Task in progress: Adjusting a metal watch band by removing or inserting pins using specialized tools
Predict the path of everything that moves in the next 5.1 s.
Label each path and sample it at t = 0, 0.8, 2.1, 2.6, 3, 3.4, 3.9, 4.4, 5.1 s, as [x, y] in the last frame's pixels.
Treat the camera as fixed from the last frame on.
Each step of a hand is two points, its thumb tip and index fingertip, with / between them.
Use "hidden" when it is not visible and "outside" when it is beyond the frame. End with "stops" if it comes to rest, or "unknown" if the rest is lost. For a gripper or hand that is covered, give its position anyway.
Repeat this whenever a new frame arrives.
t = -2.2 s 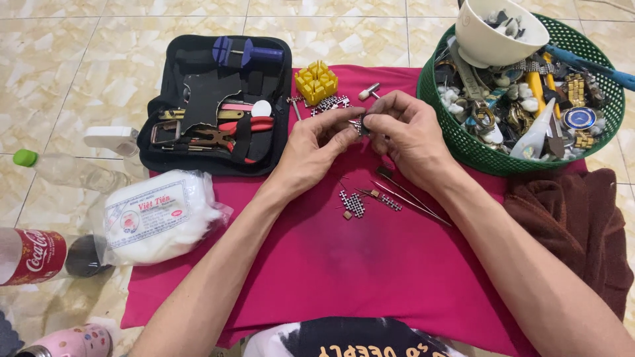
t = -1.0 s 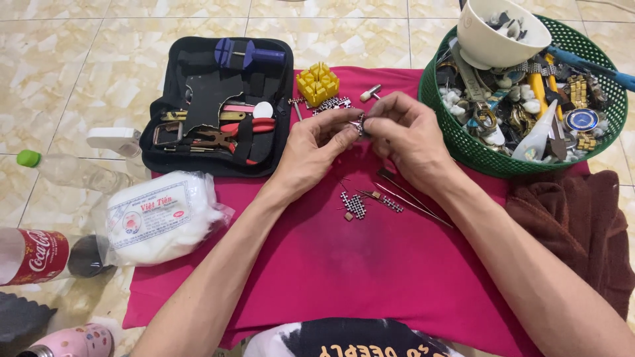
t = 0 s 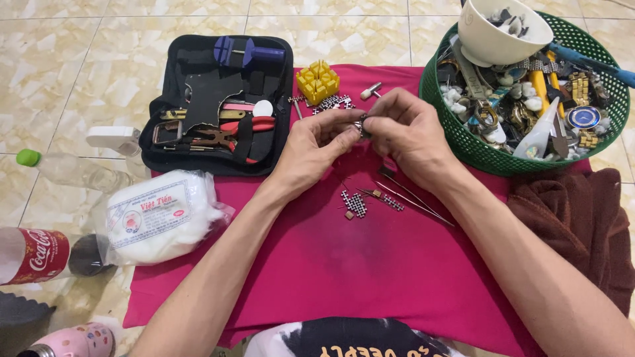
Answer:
right hand: [365, 124]/[371, 113] [370, 122]/[376, 113] [375, 115]/[381, 106] [369, 118]/[374, 110] stops

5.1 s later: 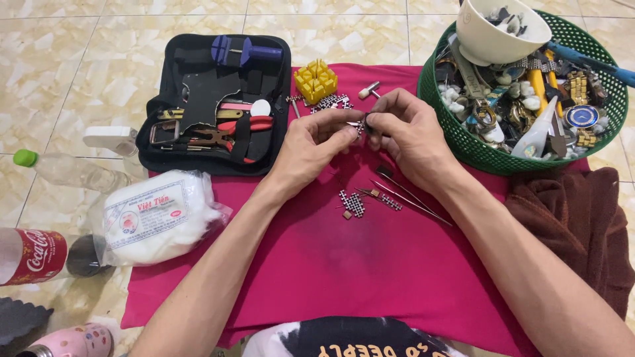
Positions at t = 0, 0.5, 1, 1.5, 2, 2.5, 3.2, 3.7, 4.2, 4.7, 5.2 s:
small black sandpaper piece: [367, 125] [365, 135] [360, 141] [358, 140] [364, 133] [361, 134] [360, 136] [370, 127] [359, 139] stops
left hand: [354, 133]/[363, 112] [339, 110]/[351, 111] [348, 118]/[353, 106] [350, 119]/[355, 103] [352, 126]/[358, 113] [352, 125]/[359, 112] [351, 123]/[357, 110] [350, 121]/[355, 109] [350, 124]/[354, 111] [349, 123]/[351, 111] [353, 131]/[353, 107]
right hand: [367, 118]/[371, 110] [364, 128]/[367, 120] [359, 136]/[361, 127] [358, 134]/[362, 125] [365, 127]/[367, 120] [361, 129]/[362, 119] [360, 133]/[361, 124] [374, 117]/[372, 116] [357, 133]/[361, 127] [355, 130]/[360, 124] [357, 126]/[361, 120]

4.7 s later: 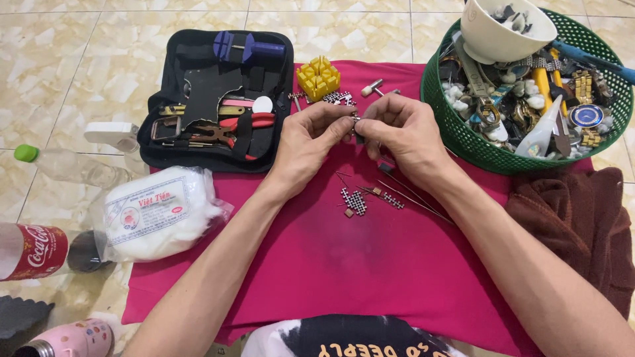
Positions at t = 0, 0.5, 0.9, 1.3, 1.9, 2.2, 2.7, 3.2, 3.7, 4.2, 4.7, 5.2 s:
right hand: [358, 128]/[363, 122] [360, 124]/[363, 117] [360, 123]/[362, 114] [357, 125]/[360, 118] [360, 128]/[362, 120] [359, 129]/[362, 121] [362, 125]/[366, 119] [366, 117]/[369, 111] [363, 121]/[367, 114] [360, 126]/[364, 119] [365, 118]/[368, 113] [363, 120]/[367, 113]

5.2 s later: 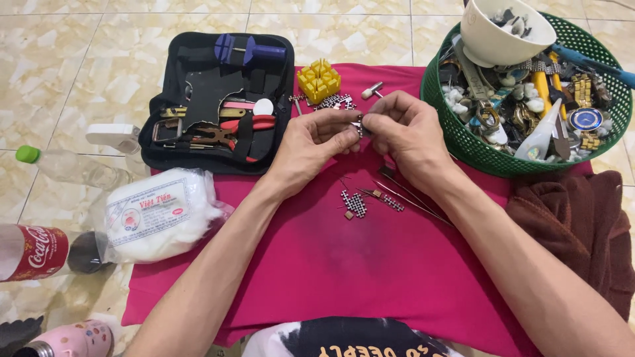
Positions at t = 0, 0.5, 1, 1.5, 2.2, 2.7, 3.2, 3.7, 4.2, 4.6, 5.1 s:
metal watch band section: [358, 126] [340, 107] [333, 105] [330, 103] [333, 103] [336, 107] stops
small black sandpaper piece: [365, 128] [357, 145] [352, 155] stops
curved metal tweezers: hidden [354, 122] [371, 123] [373, 129] [374, 116] [376, 115] [372, 125] stops
narrow strip of watch links: hidden hidden hidden hidden [349, 105] [359, 119] stops
left hand: [357, 134]/[360, 113] [342, 117]/[341, 97] [337, 113]/[332, 91] [330, 113]/[321, 94] [334, 115]/[327, 94] [339, 118]/[336, 96] [339, 115]/[338, 96] [336, 112]/[335, 95] [337, 113]/[335, 94] [337, 112]/[337, 95] [341, 117]/[335, 94]
right hand: [364, 123]/[368, 115] [359, 140]/[358, 130] [368, 123]/[368, 120] [360, 131]/[365, 118] [370, 115]/[372, 113] [375, 115]/[376, 115] [366, 123]/[367, 120] [366, 125]/[366, 123] [366, 123]/[365, 121] stops

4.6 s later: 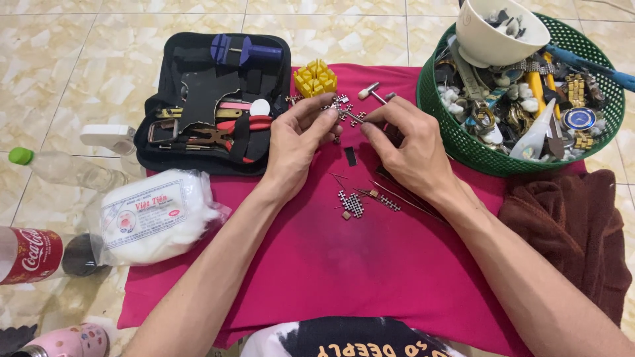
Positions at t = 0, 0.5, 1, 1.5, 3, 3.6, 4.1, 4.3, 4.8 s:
left hand: [335, 112]/[334, 95] [339, 118]/[333, 95] [340, 118]/[334, 97] [340, 119]/[336, 97] [345, 122]/[341, 101] stops

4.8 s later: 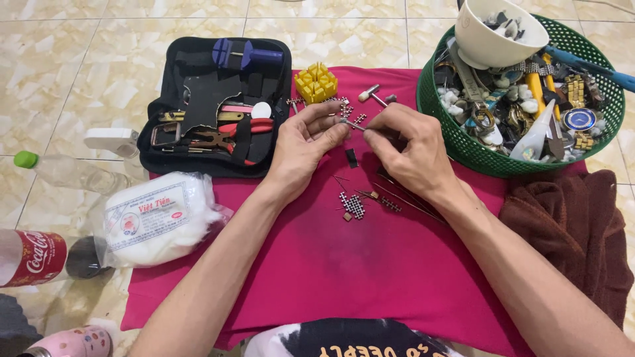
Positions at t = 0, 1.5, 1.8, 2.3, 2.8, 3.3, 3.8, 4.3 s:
curved metal tweezers: [370, 132] [372, 130] [373, 129] [374, 125] [375, 125] [376, 121] [379, 116] [373, 126]
right hand: [367, 131]/[365, 130] [367, 129]/[367, 128] [369, 129]/[368, 126] [370, 126]/[369, 123] [372, 123]/[371, 121] [375, 119]/[374, 121] [378, 115]/[378, 115] [369, 123]/[370, 124]

